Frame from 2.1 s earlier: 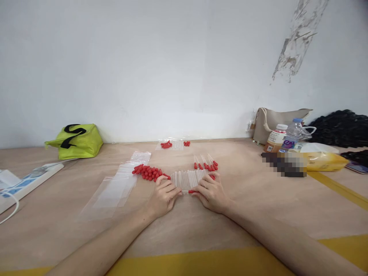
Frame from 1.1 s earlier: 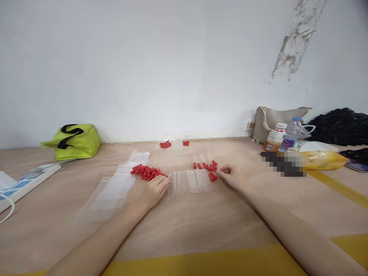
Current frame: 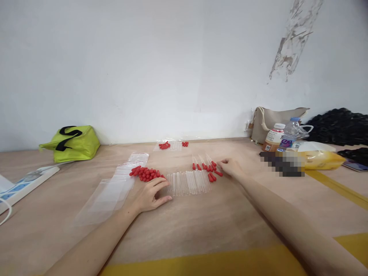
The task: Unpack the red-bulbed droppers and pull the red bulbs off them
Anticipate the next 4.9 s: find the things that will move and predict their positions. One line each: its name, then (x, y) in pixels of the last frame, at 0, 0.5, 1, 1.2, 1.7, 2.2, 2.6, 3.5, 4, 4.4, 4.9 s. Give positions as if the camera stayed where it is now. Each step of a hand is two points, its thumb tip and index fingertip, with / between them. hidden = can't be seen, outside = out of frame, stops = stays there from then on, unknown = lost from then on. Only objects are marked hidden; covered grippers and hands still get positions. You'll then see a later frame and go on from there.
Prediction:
red dropper bulb: (214, 163) (214, 157) (193, 186) (190, 189) (190, 192) (194, 191) (219, 166) (218, 173) hidden hidden hidden
clear dropper tube: (209, 156) (208, 150) (183, 186) (180, 189) (181, 193) (180, 190) (168, 174) (170, 185) hidden hidden hidden
red dropper bulb: (214, 168) (214, 168) (214, 168) (214, 168) (214, 168) (214, 168) (214, 168) (214, 168) (214, 168) (207, 174) (194, 185)
left hand: (170, 197)/(171, 185) (165, 184)/(170, 180) (178, 191)/(181, 185) (179, 190)/(182, 188) (179, 191)/(179, 192) (174, 189)/(174, 190) (162, 181)/(169, 175) (174, 197)/(174, 184) (167, 185)/(170, 180) (165, 183)/(169, 180) (173, 188)/(180, 182)
right hand: (217, 164)/(219, 167) (213, 159)/(215, 162) (197, 187)/(197, 187) (194, 190)/(193, 190) (191, 192)/(193, 193) (197, 190)/(195, 190) (218, 168)/(216, 166) (218, 169)/(216, 170) (215, 165)/(218, 170) unknown

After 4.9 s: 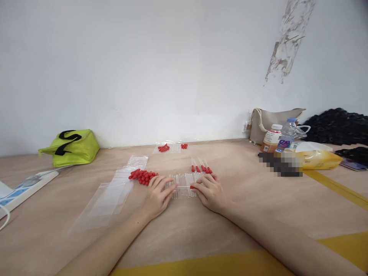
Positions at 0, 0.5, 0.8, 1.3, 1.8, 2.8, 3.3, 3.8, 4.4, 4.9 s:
red dropper bulb: (193, 187) (191, 193) (192, 194) (220, 165) (218, 173) hidden hidden hidden hidden hidden
clear dropper tube: (183, 187) (183, 193) (183, 195) (163, 174) (166, 184) hidden hidden hidden hidden hidden
red dropper bulb: (209, 170) (209, 170) (209, 170) (209, 170) (209, 170) (209, 170) (210, 164) (197, 191) (190, 197) (205, 180)
clear dropper tube: (205, 163) (205, 163) (205, 163) (205, 163) (205, 163) (205, 163) (205, 157) (183, 191) (183, 198) (165, 179)
left hand: (173, 190)/(179, 185) (176, 194)/(178, 194) (176, 195)/(178, 196) (157, 180)/(161, 176) (166, 190)/(171, 188) (168, 200)/(170, 186) (162, 187)/(167, 182) (173, 193)/(177, 183) (177, 199)/(179, 198) (163, 185)/(168, 181)
right hand: (194, 188)/(192, 186) (194, 193)/(193, 193) (194, 193)/(193, 194) (220, 167)/(218, 165) (216, 172)/(218, 175) (216, 167)/(217, 169) (210, 166)/(212, 165) (197, 192)/(196, 192) (192, 196)/(193, 197) (206, 181)/(201, 179)

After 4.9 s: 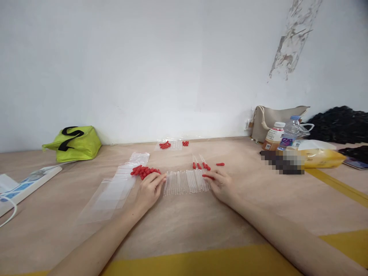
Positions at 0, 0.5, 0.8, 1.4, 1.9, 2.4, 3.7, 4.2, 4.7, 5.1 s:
red dropper bulb: (206, 176) (218, 164) (214, 170) hidden hidden hidden hidden hidden hidden hidden
red dropper bulb: (208, 168) (208, 168) (208, 168) (208, 168) (209, 160) (189, 188) (210, 166) (212, 171) (214, 171) hidden
clear dropper tube: (204, 160) (204, 160) (204, 160) (204, 160) (203, 153) (181, 188) (170, 171) (173, 177) hidden hidden
left hand: (164, 180)/(169, 176) (166, 179)/(168, 181) (172, 186)/(170, 179) (173, 200)/(171, 176) (170, 184)/(168, 173) (179, 190)/(183, 185) (166, 178)/(172, 172) (170, 178)/(174, 177) (183, 193)/(175, 173) (166, 180)/(170, 178)
right hand: (207, 177)/(202, 176) (219, 164)/(221, 164) (215, 170)/(217, 170) (206, 165)/(213, 169) (208, 160)/(211, 166) (195, 189)/(196, 191) (213, 168)/(208, 165) (213, 170)/(214, 171) (215, 167)/(215, 169) unknown

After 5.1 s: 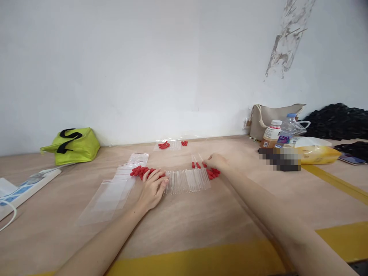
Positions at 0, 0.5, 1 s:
red-bulbed dropper: (203, 162) (198, 157) (188, 187)
left hand: (166, 180)/(170, 178) (167, 181)/(166, 167) (179, 190)/(183, 185)

